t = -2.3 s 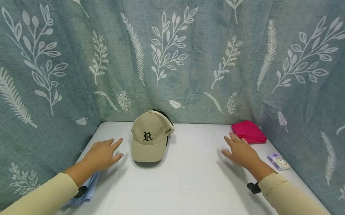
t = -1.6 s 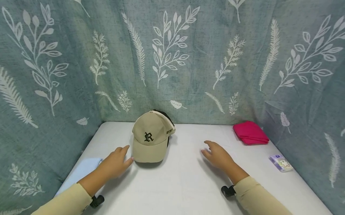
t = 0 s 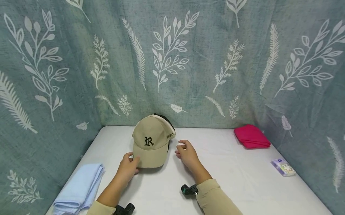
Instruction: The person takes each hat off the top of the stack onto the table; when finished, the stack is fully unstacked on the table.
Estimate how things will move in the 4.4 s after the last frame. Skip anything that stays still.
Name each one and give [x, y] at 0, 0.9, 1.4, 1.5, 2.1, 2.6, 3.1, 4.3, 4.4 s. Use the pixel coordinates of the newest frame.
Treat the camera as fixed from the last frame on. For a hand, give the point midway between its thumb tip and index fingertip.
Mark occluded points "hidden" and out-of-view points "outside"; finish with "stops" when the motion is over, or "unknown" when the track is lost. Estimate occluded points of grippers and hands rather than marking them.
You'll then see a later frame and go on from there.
khaki baseball cap with black R logo: [151, 141] [151, 141] [151, 143] [151, 143] [152, 144] [153, 144] [157, 146] [166, 147] [167, 147]
left hand: [140, 153] [142, 156] [142, 157] [142, 157] [143, 157] [144, 157] [148, 159] [154, 159] [155, 159]
right hand: [182, 142] [176, 137] [174, 138] [174, 138] [175, 139] [177, 139] [180, 140] [187, 141] [188, 141]

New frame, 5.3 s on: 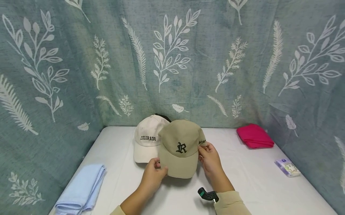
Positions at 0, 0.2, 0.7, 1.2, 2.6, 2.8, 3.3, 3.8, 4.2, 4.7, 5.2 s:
khaki baseball cap with black R logo: [181, 148] [183, 147] [190, 146] [192, 147] [196, 146] [195, 146] [193, 143] stops
left hand: [169, 161] [171, 161] [177, 161] [180, 162] [185, 161] [183, 159] [183, 158] [184, 159] [183, 159] [181, 162] [174, 165]
right hand: [202, 143] [204, 143] [210, 143] [212, 144] [214, 144] [213, 144] [212, 142] [213, 141] [215, 142] [216, 144] [213, 140]

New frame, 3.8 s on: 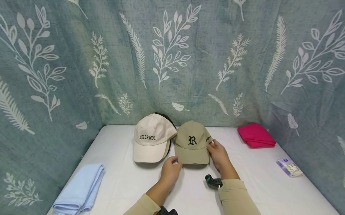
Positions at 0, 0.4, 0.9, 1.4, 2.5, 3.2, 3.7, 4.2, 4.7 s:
left hand: [184, 158] [183, 158] [181, 162] [173, 165] [144, 156] [137, 155] [137, 153] [139, 153] [142, 154]
right hand: [214, 141] [215, 141] [216, 143] [213, 139] [190, 140] [182, 140] [178, 137] [175, 136] [174, 137]

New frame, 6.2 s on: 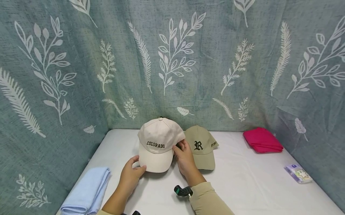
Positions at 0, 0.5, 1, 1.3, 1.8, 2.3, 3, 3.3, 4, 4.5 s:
cream COLORADO baseball cap: [158, 144] [161, 144] [163, 143] [166, 144] [171, 146] [181, 145] [195, 146] [202, 147] [215, 147] [225, 147]
left hand: [148, 158] [149, 158] [152, 157] [154, 157] [159, 160] [168, 161] [182, 161] [189, 161] [201, 160] [210, 159]
right hand: [180, 140] [180, 141] [184, 139] [186, 140] [191, 141] [203, 140] [217, 141] [224, 142] [236, 143] [246, 145]

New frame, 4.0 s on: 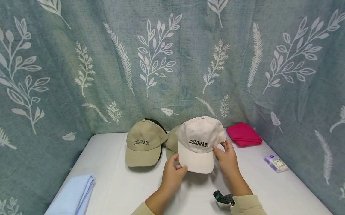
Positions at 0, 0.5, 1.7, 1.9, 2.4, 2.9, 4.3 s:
cream COLORADO baseball cap: [199, 144] [209, 143] [222, 147] [221, 148] stops
left hand: [187, 158] [195, 156] [209, 161] [209, 161] [208, 163] [210, 165] [213, 173]
right hand: [219, 139] [229, 140] [241, 145] [240, 146] [238, 148] [237, 151] [235, 148]

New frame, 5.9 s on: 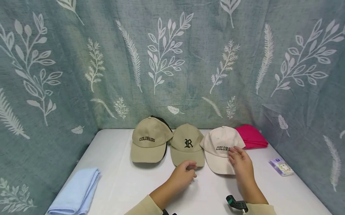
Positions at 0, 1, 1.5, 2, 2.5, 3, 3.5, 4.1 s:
left hand: [198, 166] [171, 165] [161, 164] [148, 160] [140, 157] [135, 154] [137, 150] [139, 149]
right hand: [236, 147] [207, 150] [198, 151] [186, 147] [180, 145] [176, 145] [170, 142] [170, 142]

